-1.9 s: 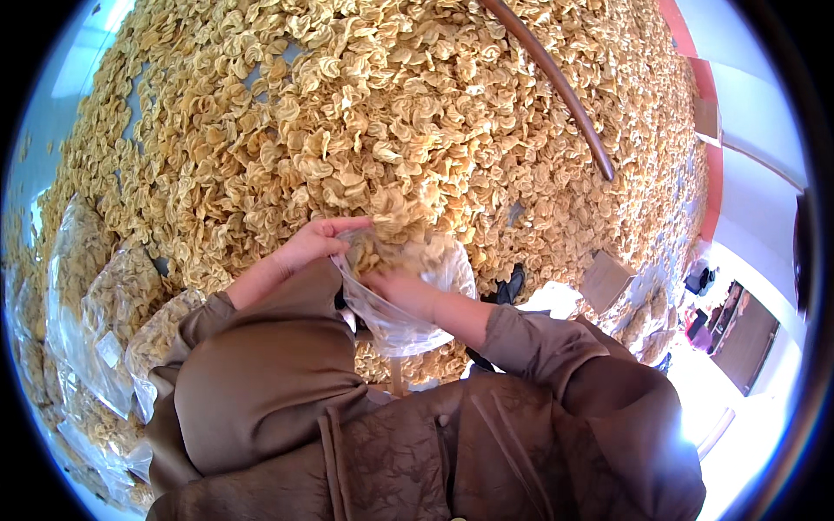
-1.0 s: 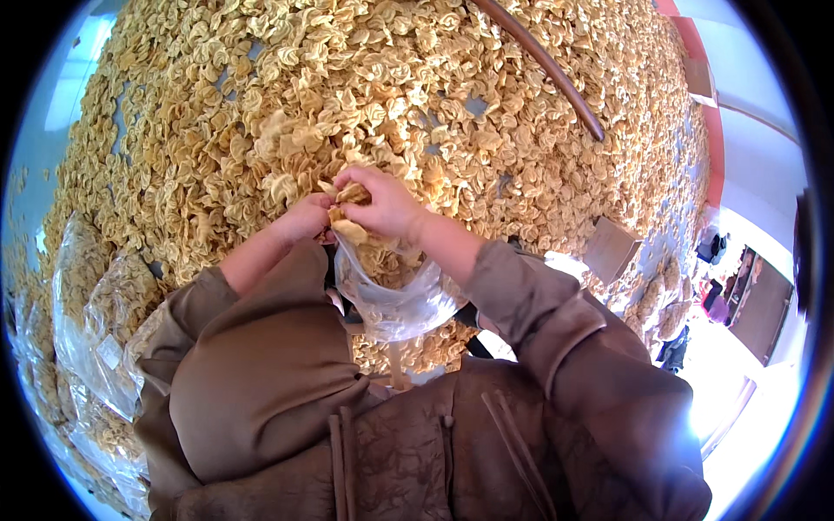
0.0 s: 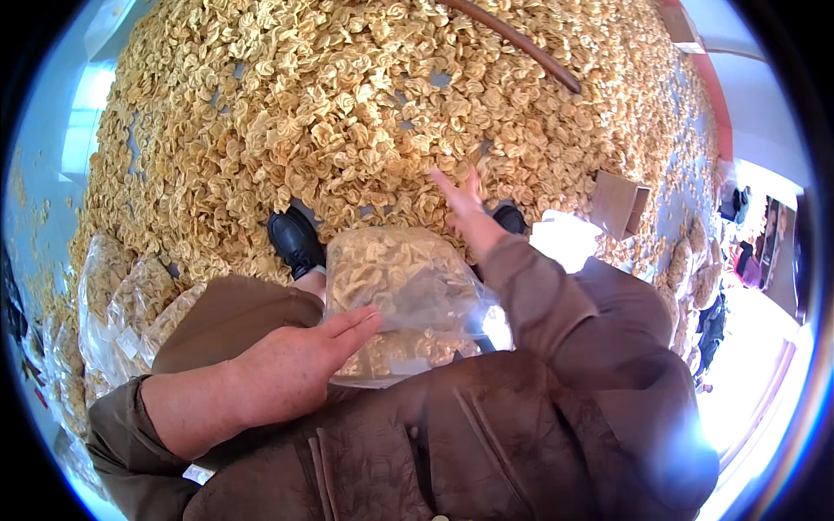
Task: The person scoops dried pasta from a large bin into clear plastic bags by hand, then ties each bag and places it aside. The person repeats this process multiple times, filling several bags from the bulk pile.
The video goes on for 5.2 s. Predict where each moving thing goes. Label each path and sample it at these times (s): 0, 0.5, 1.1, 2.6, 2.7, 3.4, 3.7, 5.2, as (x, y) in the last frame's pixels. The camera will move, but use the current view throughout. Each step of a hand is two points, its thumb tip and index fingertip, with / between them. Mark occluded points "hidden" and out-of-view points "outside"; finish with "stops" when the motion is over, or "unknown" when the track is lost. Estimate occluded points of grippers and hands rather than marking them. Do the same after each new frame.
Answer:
clear plastic pasta bag: (397, 297) (388, 275) (390, 239) (431, 270) (535, 246) (453, 210) (463, 231) (326, 520)
left hand: (315, 375)/(370, 319) (309, 269)/(343, 207) (327, 289)/(349, 220) (338, 310)/(347, 287) (320, 317)/(357, 292) (412, 284)/(395, 270) (391, 262)/(383, 254) outside
right hand: (432, 173)/(475, 171) (358, 164)/(347, 141) (405, 278)/(382, 243) (513, 274)/(495, 263) (560, 240)/(539, 220) (404, 240)/(399, 216) (415, 260)/(399, 232) outside

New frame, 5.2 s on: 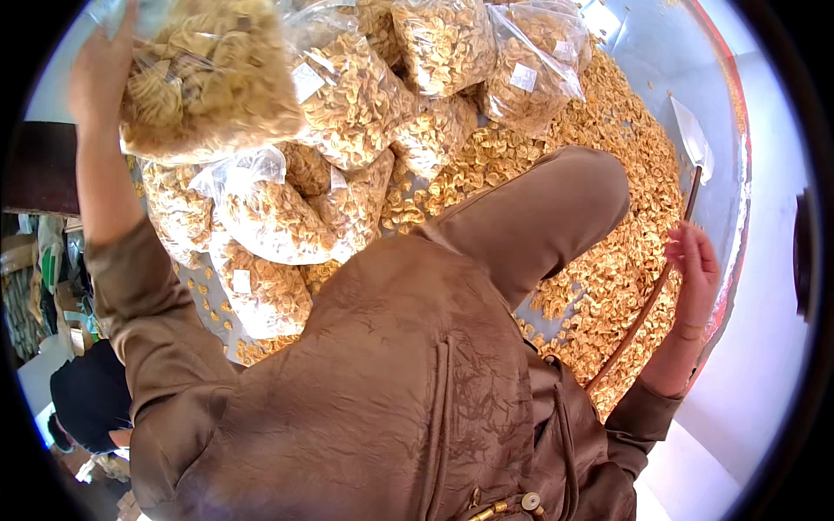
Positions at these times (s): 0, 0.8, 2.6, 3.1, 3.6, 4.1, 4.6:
clear plastic pasta bag: (208, 81) (190, 130) hidden hidden hidden hidden hidden
left hand: (137, 15)/(118, 28) (347, 265)/(352, 244) (624, 261)/(626, 260) (581, 247)/(577, 241) (656, 246)/(649, 245) (641, 279)/(637, 277) (624, 282)/(621, 280)
right hand: (691, 234)/(684, 224) (626, 296)/(622, 293) (587, 286)/(587, 279) (557, 312)/(559, 304) (485, 405)/(477, 404) (467, 406)/(461, 400) (497, 382)/(492, 397)

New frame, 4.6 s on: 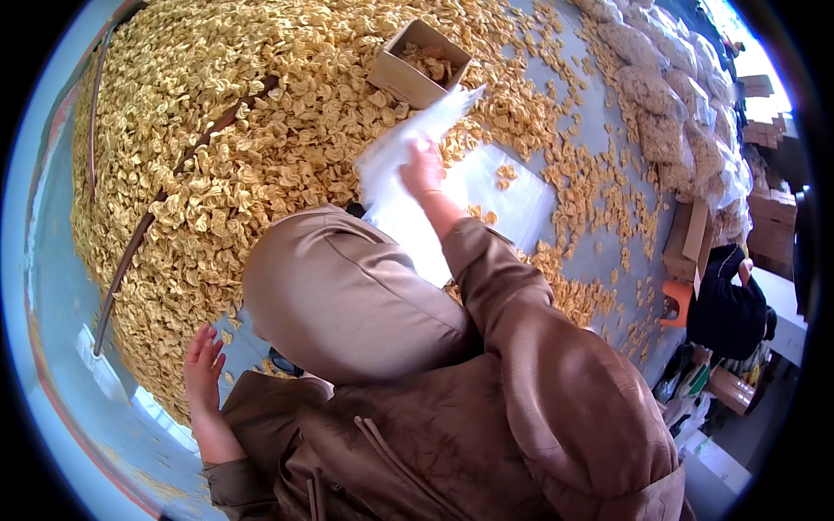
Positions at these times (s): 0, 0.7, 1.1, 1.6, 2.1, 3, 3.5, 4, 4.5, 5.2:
clear plastic pasta bag: (410, 141) (404, 164) (280, 116) (195, 298) (200, 313) (193, 359) (236, 279) (243, 279) (282, 293) (277, 316)
long wooden-handled shovel with white blade: (154, 211) (154, 211) (154, 211) (154, 211) (154, 211) (154, 211) (154, 211) (101, 260) (100, 191) (100, 191)
left hand: (205, 341)/(203, 326) (218, 348)/(216, 332) (235, 180)/(246, 179) (153, 284)/(164, 281) (145, 316)/(145, 306) (153, 331)/(149, 321) (221, 316)/(212, 296) (232, 317)/(229, 299) (247, 309)/(249, 295) (238, 303)/(242, 300)
right hand: (393, 172)/(407, 144) (416, 197)/(413, 187) (279, 200)/(276, 193) (158, 230)/(154, 225) (151, 275)/(172, 263) (193, 377)/(189, 368) (190, 182)/(190, 179) (185, 118)/(183, 111) (217, 264)/(199, 255) (216, 242)/(227, 197)

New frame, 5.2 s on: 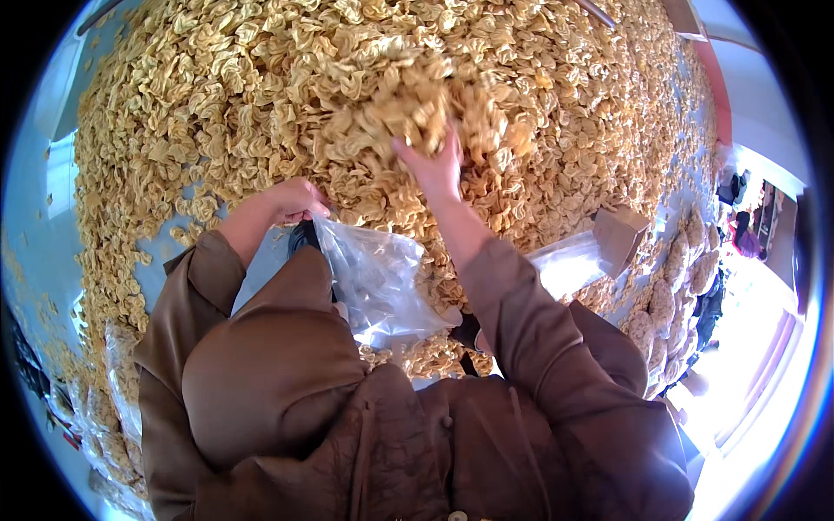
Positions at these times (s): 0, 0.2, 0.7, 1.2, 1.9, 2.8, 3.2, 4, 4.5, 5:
clear plastic pasta bag: (375, 280) (379, 272) (389, 271) (381, 253) (370, 241) (381, 260) (379, 259) (365, 246) (384, 273) (378, 260)
left hand: (328, 212)/(329, 210) (328, 200)/(325, 198) (314, 222)/(326, 213) (300, 183)/(299, 182) (280, 187)/(289, 182) (294, 223)/(312, 203) (291, 194)/(290, 189) (268, 189)/(268, 185) (289, 213)/(307, 196) (281, 186)/(287, 176)
right hand: (402, 151)/(454, 130) (359, 142)/(372, 111) (372, 229)/(371, 225) (311, 145)/(306, 116) (263, 80)/(270, 39) (416, 81)/(442, 74) (304, 111)/(304, 88) (268, 128)/(266, 100) (365, 241)/(361, 220) (311, 116)/(308, 84)

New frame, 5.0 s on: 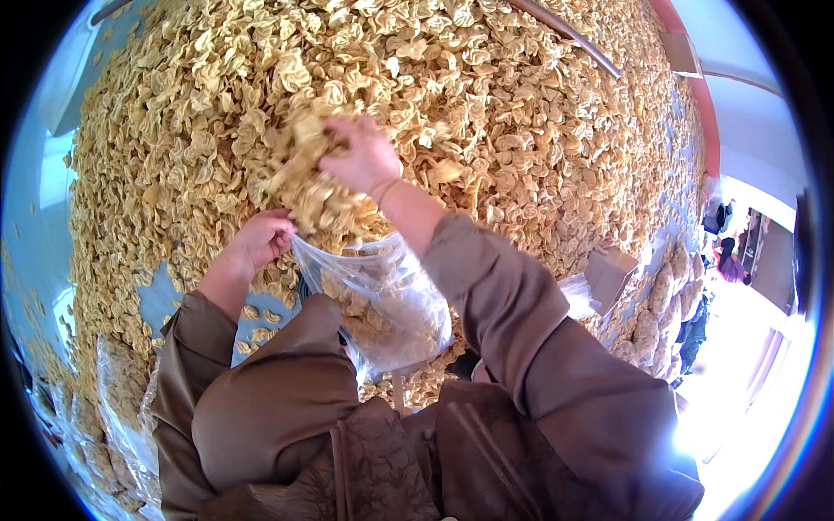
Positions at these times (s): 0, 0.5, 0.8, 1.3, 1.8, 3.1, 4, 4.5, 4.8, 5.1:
clear plastic pasta bag: (384, 302) (397, 328) (379, 295) (389, 325) (412, 318) (408, 306) (409, 305) (408, 337) (398, 316) (397, 319)
left hand: (290, 223)/(295, 212) (321, 280)/(335, 263) (278, 241)/(290, 223) (314, 260)/(330, 226) (349, 278)/(370, 259) (332, 259)/(351, 239) (339, 256)/(350, 233) (347, 268)/(358, 238) (316, 277)/(335, 247) (301, 255)/(310, 244)
right hand: (330, 160)/(327, 123) (371, 318)/(364, 308) (290, 111)/(308, 80) (346, 313)/(338, 292) (478, 245)/(479, 237) (411, 185)/(425, 172) (451, 124)/(477, 111) (384, 333)/(364, 306) (383, 253)/(377, 244) (304, 206)/(297, 178)

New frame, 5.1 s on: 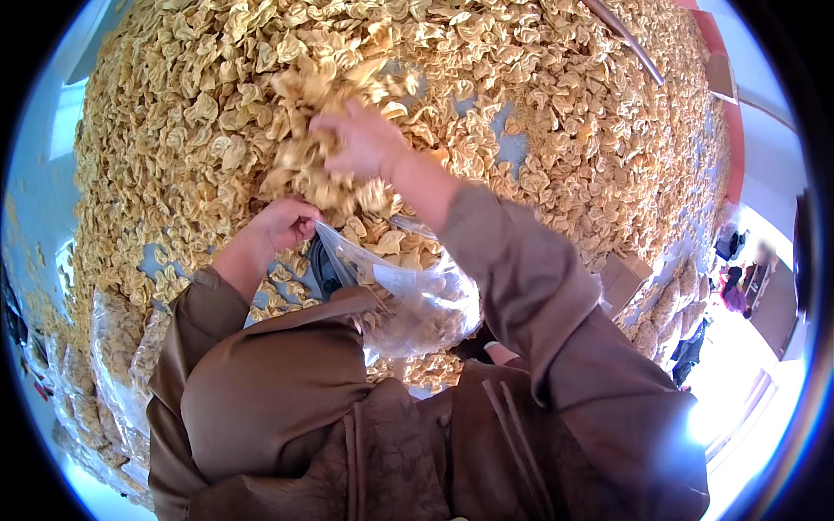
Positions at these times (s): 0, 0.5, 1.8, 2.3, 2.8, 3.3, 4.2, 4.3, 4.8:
clear plastic pasta bag: (410, 293) (419, 311) (477, 449) (456, 409) (483, 373) outside hidden hidden hidden
clear plastic bag, empty: hidden hidden hidden hidden hidden hidden (599, 300) (578, 278) (562, 281)
left hand: (318, 213)/(329, 203) (348, 251)/(367, 226) (405, 460)/(471, 445) (405, 431)/(440, 408) (477, 365)/(469, 337) outside (181, 428)/(169, 420) (163, 422)/(147, 409) (356, 408)/(358, 377)
right hand: (330, 161)/(325, 131) (423, 274)/(415, 250) (519, 442)/(533, 421) (503, 389)/(518, 366) (520, 370)/(519, 369) unknown

